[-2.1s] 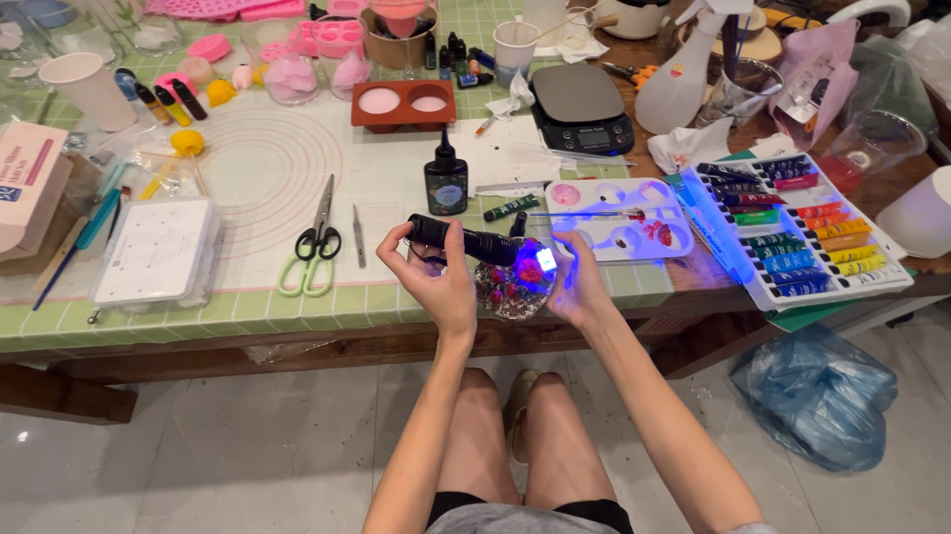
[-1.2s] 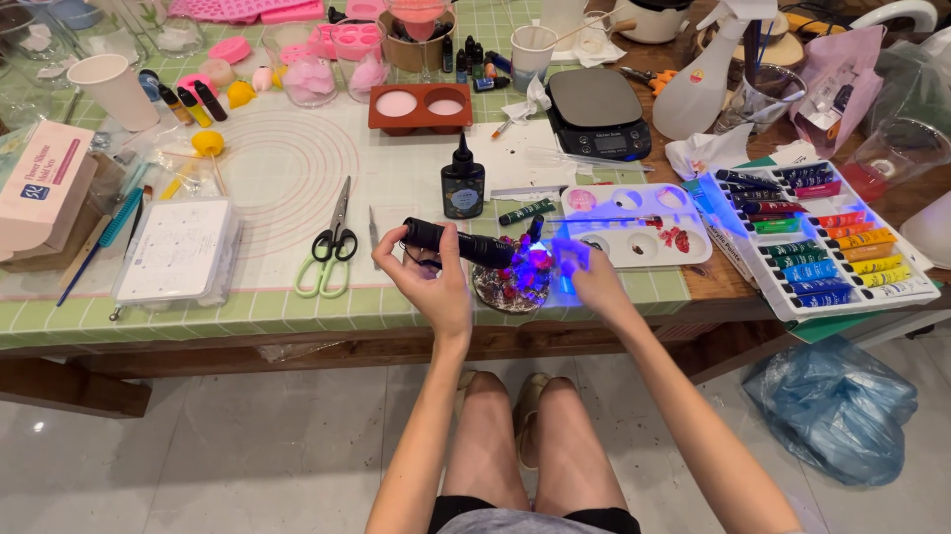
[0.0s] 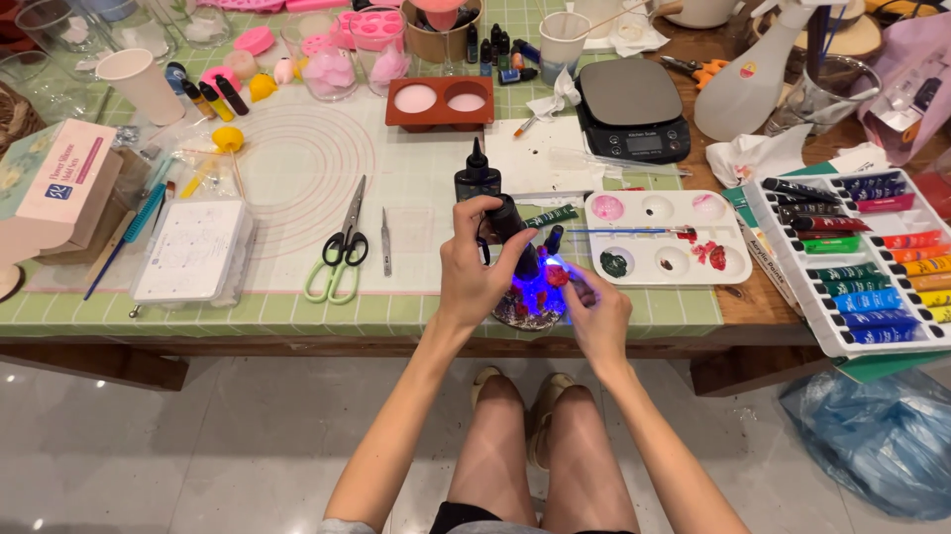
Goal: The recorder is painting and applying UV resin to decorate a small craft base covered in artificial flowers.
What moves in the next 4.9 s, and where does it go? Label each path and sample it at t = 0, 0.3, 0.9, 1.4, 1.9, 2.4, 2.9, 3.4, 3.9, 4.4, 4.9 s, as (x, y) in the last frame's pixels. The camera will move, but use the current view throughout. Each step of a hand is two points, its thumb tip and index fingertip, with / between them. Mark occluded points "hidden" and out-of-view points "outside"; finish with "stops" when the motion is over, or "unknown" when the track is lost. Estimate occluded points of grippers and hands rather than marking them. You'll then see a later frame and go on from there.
black UV flashlight: (513, 233) (512, 230) (513, 230) (505, 230) (492, 228) (487, 230) (491, 232) (490, 231) (490, 231) (500, 236) (503, 237)
left hand: (529, 232)/(496, 204) (529, 232)/(495, 204) (533, 232)/(500, 205) (523, 231)/(488, 204) (507, 224)/(466, 196) (503, 223)/(462, 198) (507, 225)/(466, 200) (506, 226)/(465, 201) (506, 225)/(464, 200) (515, 228)/(476, 203) (520, 232)/(483, 208)
right hand: (566, 284)/(569, 262) (564, 282)/(567, 260) (562, 280)/(566, 258) (569, 279)/(570, 255) (542, 249)/(545, 239) (546, 258)/(544, 248) (550, 258)/(543, 250) (552, 254)/(549, 248) (550, 259)/(545, 253) (562, 235)/(559, 228) (581, 272)/(571, 254)

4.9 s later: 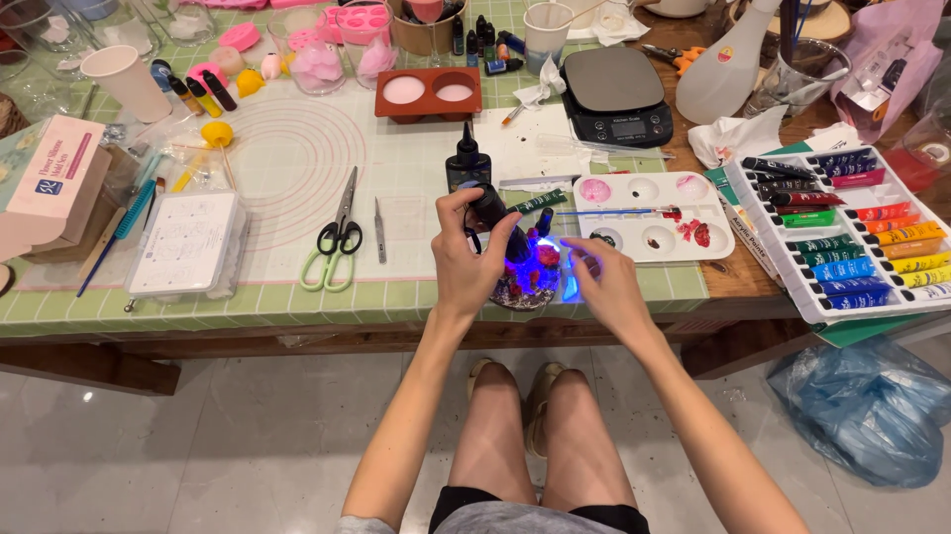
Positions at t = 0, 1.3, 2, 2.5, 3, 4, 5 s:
black UV flashlight: (498, 221) (499, 221) (439, 196) (463, 209) (480, 248) stops
clear zip bag of green moss: (936, 96) (936, 96) (936, 96) (936, 96) (936, 96) outside (878, 32)
left hand: (514, 216)/(477, 192) (514, 215)/(478, 193) (437, 170)/(390, 159) (471, 198)/(437, 177) (473, 200)/(438, 173) (774, 198)/(786, 181) (667, 329)/(675, 313)
right hand: (574, 257)/(564, 239) (571, 268)/(561, 240) (516, 325)/(586, 229) (518, 308)/(585, 221) (586, 291)/(599, 244) outside outside/(949, 68)

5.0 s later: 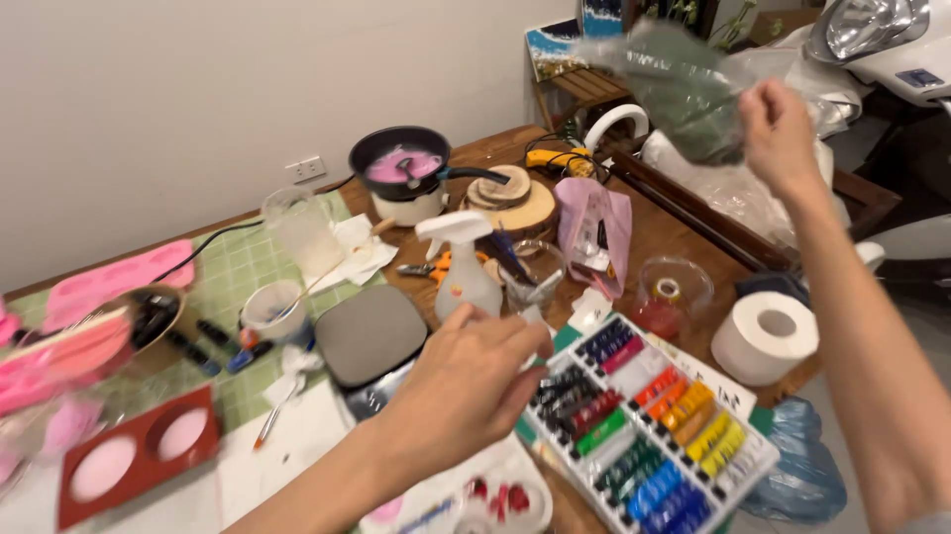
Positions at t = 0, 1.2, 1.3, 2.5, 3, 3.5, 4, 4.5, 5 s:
round craft base with red flowers: (438, 345) (438, 345) (438, 345) (461, 371) (468, 365) stops
clear zip bag of green moss: (684, 96) (502, 474) (509, 476) (537, 485) (537, 485) (503, 469) (195, 388) (218, 367) (218, 367)
left hand: (537, 374)/(540, 358) (550, 527)/(533, 532) (536, 525)/(521, 531) (501, 392)/(420, 367) (506, 387)/(425, 359) (490, 514)/(477, 469) (47, 441)/(63, 417) (128, 369)/(11, 386) (353, 279)/(349, 255)
right hand: (749, 97)/(750, 115) (547, 499)/(543, 501) (545, 499)/(545, 507) (565, 492)/(583, 508) (567, 490)/(581, 505) (531, 484)/(534, 494) (519, 413)/(531, 368) (475, 401)/(535, 326) (477, 402)/(532, 325)

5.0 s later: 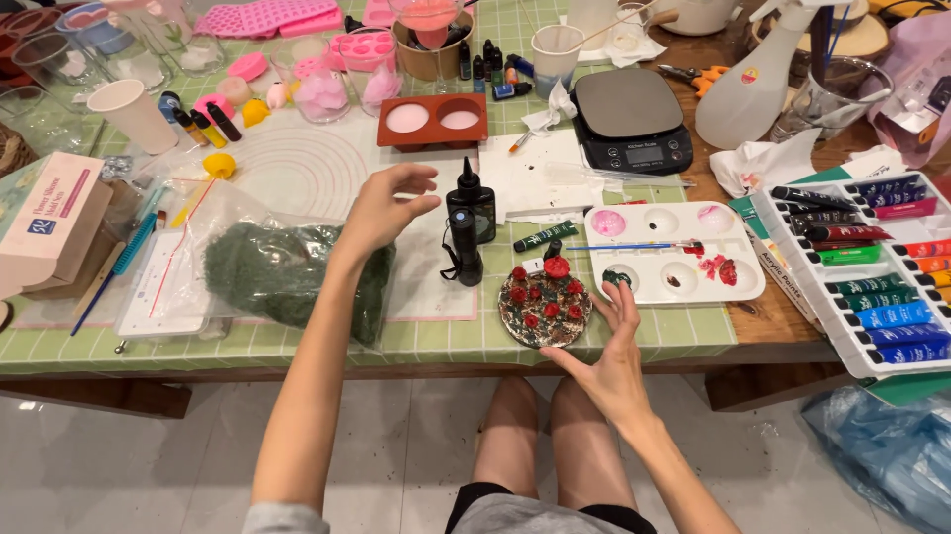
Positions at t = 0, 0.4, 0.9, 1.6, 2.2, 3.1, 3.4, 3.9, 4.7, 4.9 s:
black UV resin bottle: (471, 206) (471, 205) (363, 132) (505, 211) (689, 193) (694, 210) (663, 193) (815, 218) outside outside
left hand: (435, 203)/(433, 176) (461, 216)/(470, 198) (366, 136)/(354, 97) (490, 243)/(481, 200) (674, 197)/(663, 166) (448, 263)/(451, 261) (459, 277)/(464, 278) (811, 38)/(800, 28) (825, 18)/(818, 23) outside
right hand: (547, 353)/(626, 282) (543, 351)/(623, 280) (543, 350)/(621, 280) (561, 351)/(626, 280) (676, 274)/(648, 228) (703, 218)/(685, 206) (664, 200)/(654, 189) (841, 215)/(795, 200) outside outside

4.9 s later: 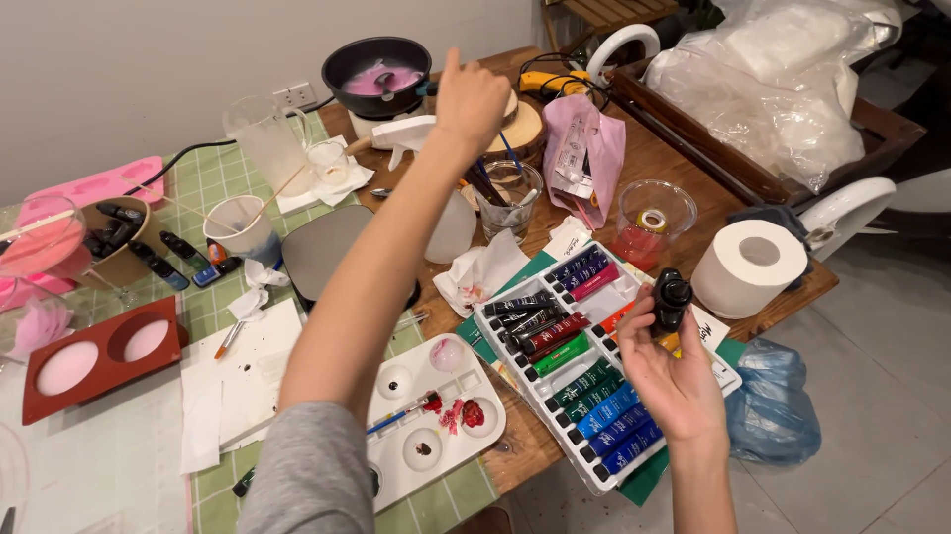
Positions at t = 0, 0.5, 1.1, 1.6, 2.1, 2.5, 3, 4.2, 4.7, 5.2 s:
black UV resin bottle: (670, 301) (675, 310) (677, 317) (642, 311) (625, 307) (627, 310) (610, 315) (589, 326) (588, 331) (597, 330)
blue paintbrush: (505, 145) (468, 146) (474, 160) (454, 244) (468, 244) (437, 228) (416, 261) (400, 239) (408, 254) (417, 244)
left hand: (483, 101)/(488, 104) (442, 101)/(447, 103) (465, 150)/(446, 151) (452, 220)/(444, 220) (469, 221)/(456, 223) (439, 212)/(434, 222) (416, 239)/(404, 249) (404, 226)/(405, 243) (419, 257)/(410, 260) (421, 259)/(422, 246)
right hand: (688, 302)/(647, 287) (693, 312)/(653, 298) (696, 320)/(659, 301) (662, 312)/(620, 295) (643, 306)/(610, 290) (648, 310)/(610, 293) (627, 316)/(591, 300) (610, 323)/(569, 311) (608, 326)/(565, 314) (616, 329)/(577, 316)

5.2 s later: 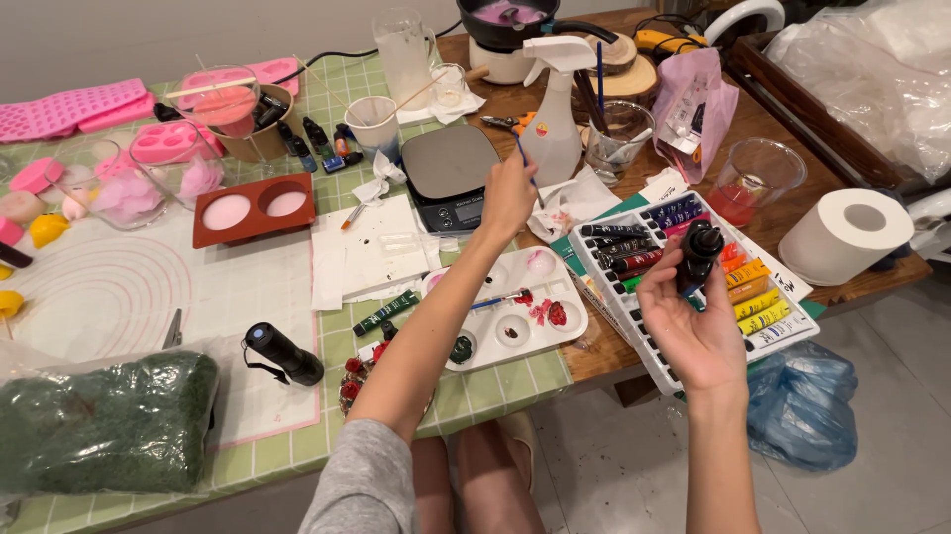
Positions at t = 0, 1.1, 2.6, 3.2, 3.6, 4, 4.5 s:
black UV resin bottle: (698, 257) (687, 258) (669, 250) (671, 261) (674, 264) (672, 264) (681, 259)
blue paintbrush: (528, 166) (496, 185) (513, 171) (522, 169) (541, 164) (539, 161) (537, 140)
paint-stained crumpled tissue: (572, 205) (572, 205) (572, 205) (572, 205) (586, 198) (586, 201) (558, 219)
left hand: (528, 182)/(531, 169) (503, 180)/(498, 191) (514, 178)/(526, 175) (530, 175)/(521, 177) (548, 171)/(537, 173) (538, 192)/(538, 179) (547, 142)/(541, 146)
right hand: (718, 258)/(683, 241) (705, 260)/(667, 243) (687, 247)/(646, 232) (693, 260)/(650, 244) (693, 261)/(651, 247) (692, 263)/(649, 249) (701, 259)/(667, 246)

